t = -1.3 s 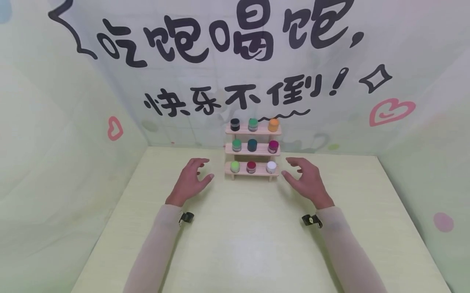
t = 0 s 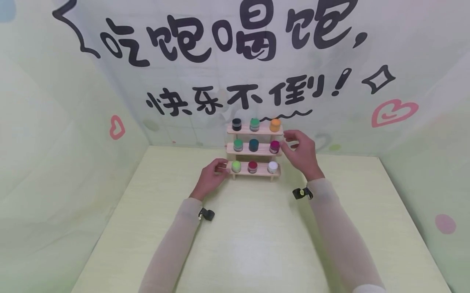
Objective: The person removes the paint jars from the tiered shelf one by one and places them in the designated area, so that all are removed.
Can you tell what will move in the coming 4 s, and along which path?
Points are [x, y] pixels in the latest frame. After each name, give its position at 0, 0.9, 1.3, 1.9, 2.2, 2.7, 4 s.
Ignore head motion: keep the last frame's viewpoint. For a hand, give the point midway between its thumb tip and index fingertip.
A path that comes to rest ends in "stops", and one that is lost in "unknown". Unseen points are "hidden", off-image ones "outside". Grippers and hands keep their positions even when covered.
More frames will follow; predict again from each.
orange paint jar: [275, 125] [275, 125] [274, 125] [274, 132] [274, 138] [266, 155] [240, 194]
right hand: [284, 137] [277, 123] [273, 123] [274, 130] [273, 137] [264, 154] [238, 195]

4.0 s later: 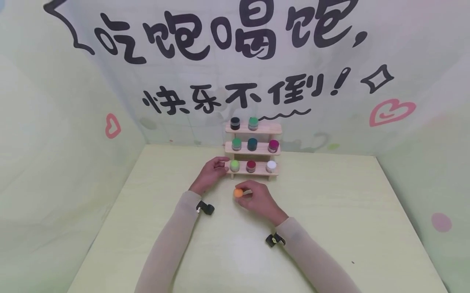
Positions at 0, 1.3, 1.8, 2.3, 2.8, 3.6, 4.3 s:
right hand: [237, 195] [234, 195] [239, 181] [248, 158] [257, 136] [253, 123] [255, 125]

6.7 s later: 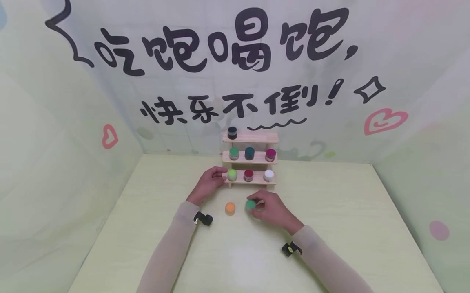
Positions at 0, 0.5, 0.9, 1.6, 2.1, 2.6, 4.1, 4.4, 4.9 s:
right hand: [250, 207] [247, 211] [247, 211] [249, 195] [249, 181] [252, 174] [235, 129] [231, 129] [232, 132]

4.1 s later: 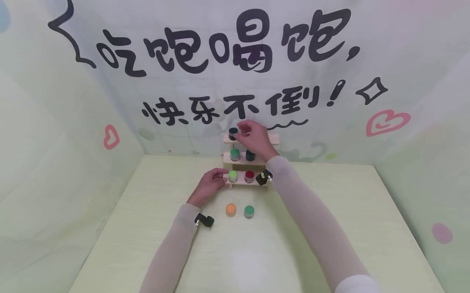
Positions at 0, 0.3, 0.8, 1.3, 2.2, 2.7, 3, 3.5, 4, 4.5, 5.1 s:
black paint jar: [233, 133] [233, 132] [234, 134] [238, 138] [249, 162] [257, 172] [260, 182] [264, 193] [267, 204] [268, 211] [266, 212]
right hand: [236, 130] [233, 130] [233, 133] [237, 136] [249, 161] [256, 172] [260, 182] [264, 194] [267, 205] [268, 214] [267, 212]

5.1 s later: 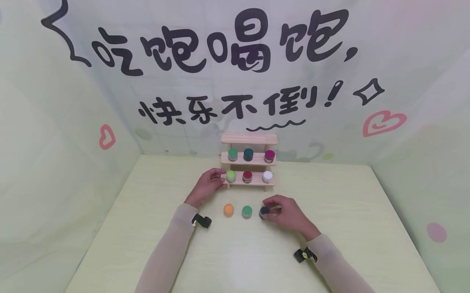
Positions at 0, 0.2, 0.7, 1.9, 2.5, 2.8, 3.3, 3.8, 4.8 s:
magenta paint jar: [269, 155] [269, 155] [269, 155] [269, 155] [268, 155] [268, 154] [269, 155] [267, 160] [260, 181]
right hand: [265, 212] [266, 208] [268, 201] [275, 164] [272, 154] [269, 154] [268, 154] [267, 159] [259, 181]

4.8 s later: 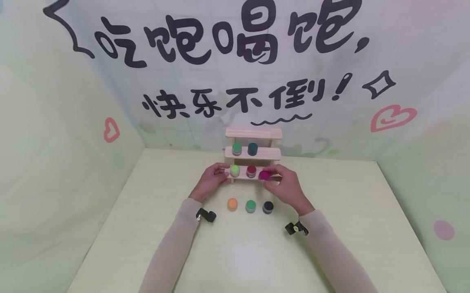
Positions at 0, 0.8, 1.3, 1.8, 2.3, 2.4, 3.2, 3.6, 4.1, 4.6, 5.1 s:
magenta paint jar: [264, 177] [252, 191] [246, 201] [239, 211] [234, 219] [233, 220] stops
right hand: [263, 177] [251, 192] [244, 202] [237, 213] [232, 221] [231, 222] [230, 225] [234, 214] [244, 195] [254, 179] [259, 165]

